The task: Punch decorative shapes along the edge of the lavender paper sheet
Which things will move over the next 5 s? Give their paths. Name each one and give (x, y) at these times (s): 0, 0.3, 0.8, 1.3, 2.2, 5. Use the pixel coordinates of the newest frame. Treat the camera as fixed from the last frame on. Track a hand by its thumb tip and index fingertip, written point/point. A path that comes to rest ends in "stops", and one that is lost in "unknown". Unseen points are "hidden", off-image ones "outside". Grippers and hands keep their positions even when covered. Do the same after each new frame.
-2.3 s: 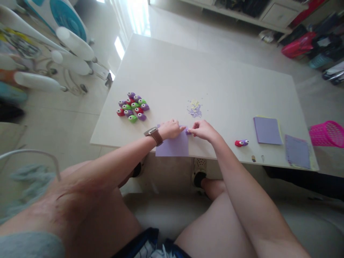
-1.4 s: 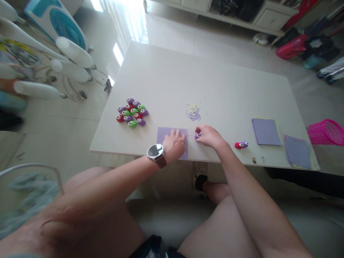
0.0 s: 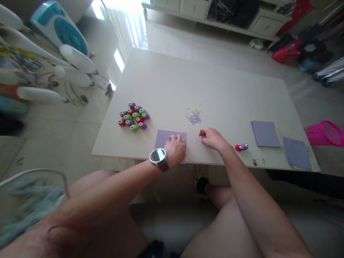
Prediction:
lavender paper sheet: (170, 146) (173, 146) (179, 143) (178, 145) (178, 145) (175, 148)
purple craft punch: (203, 137) (222, 139) (228, 141) (234, 144) stops
purple craft punch: (143, 126) (143, 126) (143, 126) (158, 128) (187, 131) (194, 139)
left hand: (184, 151)/(183, 143) (185, 154)/(185, 144) (187, 152)/(188, 142) (150, 129)/(154, 126) (186, 134)/(187, 124) (174, 142)/(176, 136)
right hand: (205, 139)/(199, 137) (224, 142)/(217, 139) (224, 139)/(219, 137) (207, 134)/(205, 134) (186, 137)/(184, 132) (198, 140)/(195, 140)

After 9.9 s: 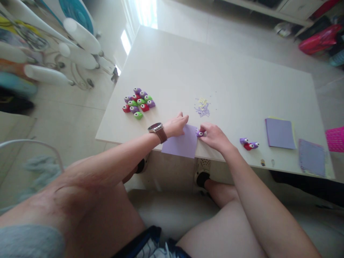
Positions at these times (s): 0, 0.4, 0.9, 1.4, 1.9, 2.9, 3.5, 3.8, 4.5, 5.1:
purple craft punch: (200, 133) (199, 134) (198, 134) (196, 134) (197, 135) (201, 133) (208, 135) (208, 135) (208, 133) (233, 142)
left hand: (182, 134)/(186, 124) (182, 133)/(188, 126) (182, 132)/(187, 128) (186, 134)/(185, 129) (200, 131)/(189, 129) (190, 128)/(188, 128) (188, 134)/(187, 129) (188, 134)/(187, 128) (188, 134)/(187, 129) (195, 131)/(192, 127)
right hand: (202, 135)/(201, 135) (201, 136)/(199, 135) (197, 136)/(198, 134) (196, 134)/(196, 135) (195, 134)/(199, 133) (198, 137)/(199, 132) (207, 139)/(203, 133) (205, 140)/(198, 135) (208, 135)/(202, 132) (234, 144)/(228, 141)

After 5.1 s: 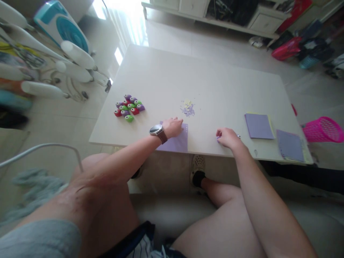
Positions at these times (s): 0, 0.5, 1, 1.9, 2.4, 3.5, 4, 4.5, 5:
green craft punch: (129, 118) (129, 118) (143, 122) (173, 131) (191, 128) (190, 134) stops
left hand: (183, 129)/(181, 126) (164, 121)/(161, 118) (136, 118)/(138, 116) (173, 133)/(177, 124) (172, 134)/(175, 125) (164, 135)/(169, 127) (165, 134)/(168, 129) unknown
right hand: (221, 139)/(215, 137) (219, 134)/(212, 133) (201, 131)/(197, 130) (176, 141)/(171, 130) (192, 130)/(188, 129) (192, 136)/(191, 136) stops

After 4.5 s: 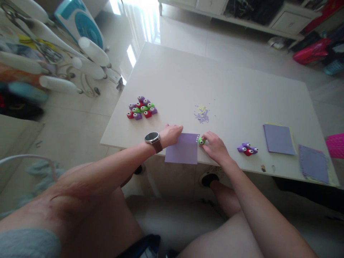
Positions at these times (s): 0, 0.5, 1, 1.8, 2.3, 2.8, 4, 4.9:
right hand: (203, 143)/(203, 143) (202, 144)/(202, 144) (200, 145)/(200, 145) (201, 146)/(199, 145) (200, 145)/(197, 144) (197, 142)/(201, 140) (196, 144)/(203, 143) (194, 144)/(202, 142)

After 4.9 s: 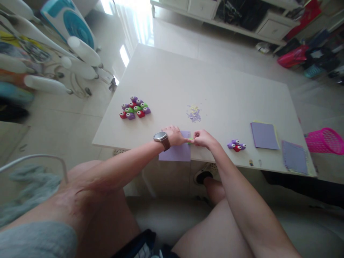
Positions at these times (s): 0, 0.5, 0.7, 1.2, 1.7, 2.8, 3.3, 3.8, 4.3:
green craft punch: (190, 141) (190, 141) (194, 139) (201, 140) (198, 140) (216, 136) (223, 138) (230, 140) (230, 140)
left hand: (193, 139)/(175, 130) (188, 142)/(177, 131) (182, 145)/(176, 132) (181, 146)/(176, 133) (181, 145)/(176, 133) (181, 145)/(176, 133) (181, 145)/(176, 134) (178, 131)/(175, 125) (156, 114)/(155, 111)
right hand: (188, 142)/(194, 140) (189, 142)/(194, 140) (195, 139)/(199, 137) (204, 141)/(198, 139) (199, 143)/(193, 138) (218, 139)/(214, 138) (212, 136)/(213, 138) (202, 137)/(203, 136) (201, 137)/(202, 136)

